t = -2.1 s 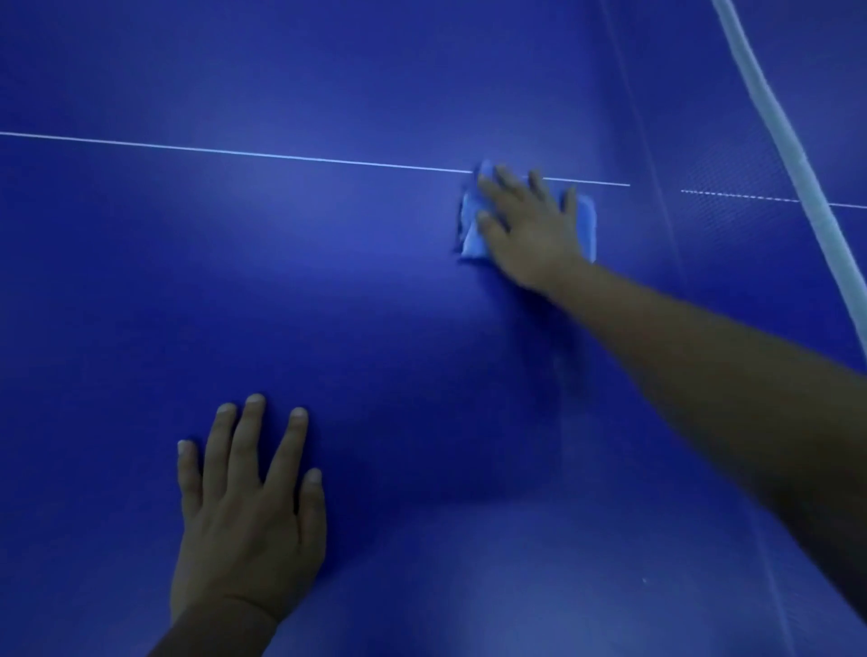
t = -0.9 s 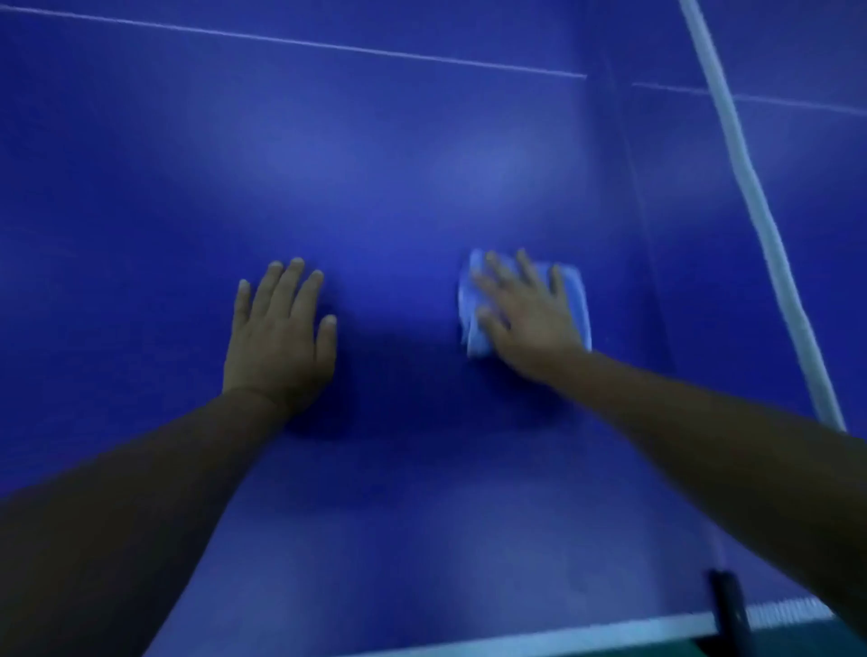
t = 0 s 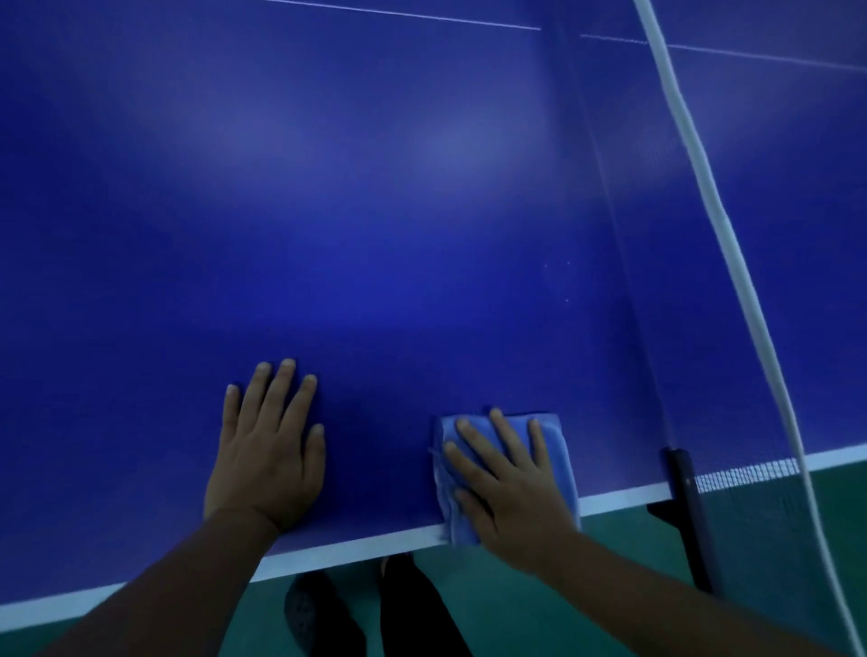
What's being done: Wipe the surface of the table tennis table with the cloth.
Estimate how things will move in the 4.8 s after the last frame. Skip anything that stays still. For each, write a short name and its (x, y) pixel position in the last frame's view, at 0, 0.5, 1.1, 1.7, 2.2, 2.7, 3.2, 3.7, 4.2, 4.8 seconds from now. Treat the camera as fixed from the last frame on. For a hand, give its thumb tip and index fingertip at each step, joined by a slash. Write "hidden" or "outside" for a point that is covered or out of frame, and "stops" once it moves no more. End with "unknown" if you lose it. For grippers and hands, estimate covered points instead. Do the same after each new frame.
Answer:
blue cleaning cloth: (505, 477) (409, 509) (420, 434) (344, 267) (186, 222) (187, 428) (276, 474) (437, 470) (556, 450) (516, 218)
left hand: (317, 424)/(304, 381) (288, 446)/(284, 387) (96, 523)/(77, 472) (98, 519)/(86, 471) (108, 517)/(73, 471) (85, 519)/(38, 470) (104, 524)/(90, 473) (311, 515)/(301, 456) (337, 510)/(328, 453) (428, 196)/(406, 167)
right hand: (458, 484)/(448, 441) (357, 516)/(353, 466) (374, 436)/(368, 393) (300, 268)/(304, 233) (143, 243)/(117, 212) (180, 474)/(134, 481) (224, 494)/(210, 450) (392, 467)/(395, 419) (518, 440)/(516, 399) (485, 210)/(482, 185)

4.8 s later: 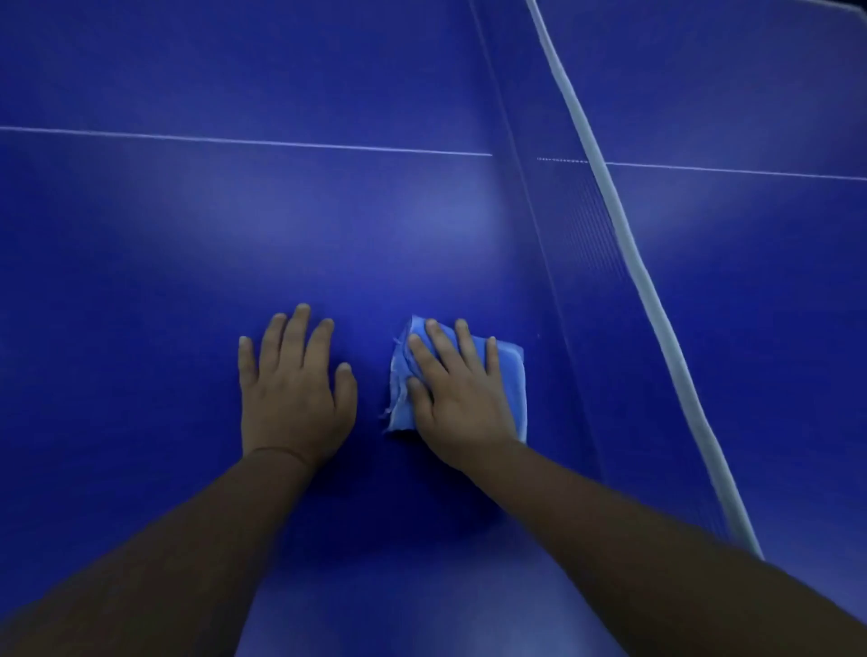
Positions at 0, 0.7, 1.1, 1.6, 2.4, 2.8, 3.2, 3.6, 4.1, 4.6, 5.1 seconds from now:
blue cleaning cloth: (457, 382) (436, 207) (395, 139) (441, 121) (464, 230) (437, 117) (500, 218) (484, 168) (483, 257) (534, 377) (519, 562)
left hand: (339, 370)/(319, 328) (355, 346)/(340, 313) (355, 350)/(339, 316) (359, 334)/(340, 318) (358, 347)/(343, 318) (359, 333)/(342, 316) (358, 330)/(339, 312) (357, 343)/(342, 314) (356, 340)/(341, 312) stops
right hand: (416, 377)/(417, 338) (407, 199)/(415, 172) (370, 128)/(379, 106) (410, 111)/(418, 97) (428, 223)/(433, 198) (411, 113)/(412, 97) (475, 204)/(485, 187) (457, 157)/(471, 136) (445, 253)/(449, 223) (495, 364)/(505, 330) (479, 586)/(457, 536)

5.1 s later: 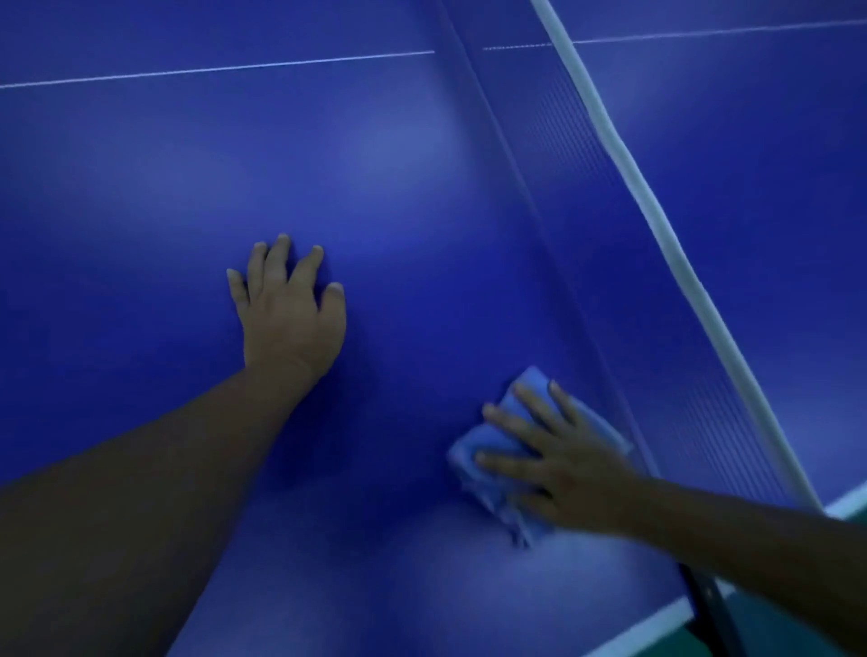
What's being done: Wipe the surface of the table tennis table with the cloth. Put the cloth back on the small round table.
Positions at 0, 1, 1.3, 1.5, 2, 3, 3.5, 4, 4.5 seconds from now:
blue cleaning cloth: (535, 454) (476, 270) (599, 515) (578, 451) outside (617, 596) outside outside outside
left hand: (329, 282)/(310, 248) (372, 463)/(361, 411) (381, 479)/(368, 425) (388, 499)/(372, 434) outside/(456, 592) outside/(448, 590) outside outside outside
right hand: (502, 483)/(474, 446) (448, 253)/(470, 226) (576, 488)/(606, 458) (551, 431)/(577, 396) outside/(669, 646) (592, 620)/(601, 567) outside outside outside

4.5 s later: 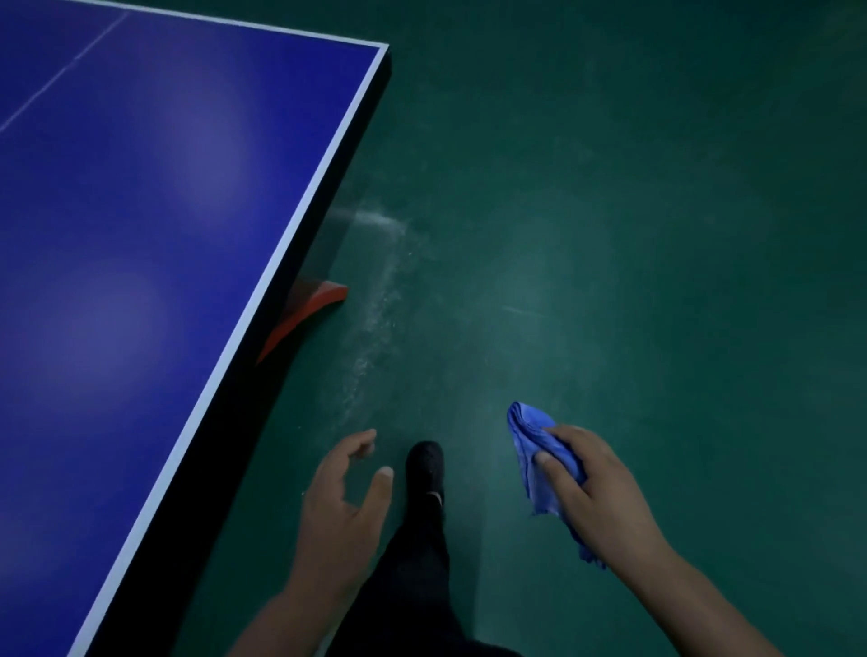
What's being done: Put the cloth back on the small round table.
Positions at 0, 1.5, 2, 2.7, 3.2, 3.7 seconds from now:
blue cleaning cloth: (549, 469) outside outside outside outside outside
left hand: (383, 473)/(377, 438) outside outside outside outside outside
right hand: (541, 460)/(536, 441) outside outside outside outside outside

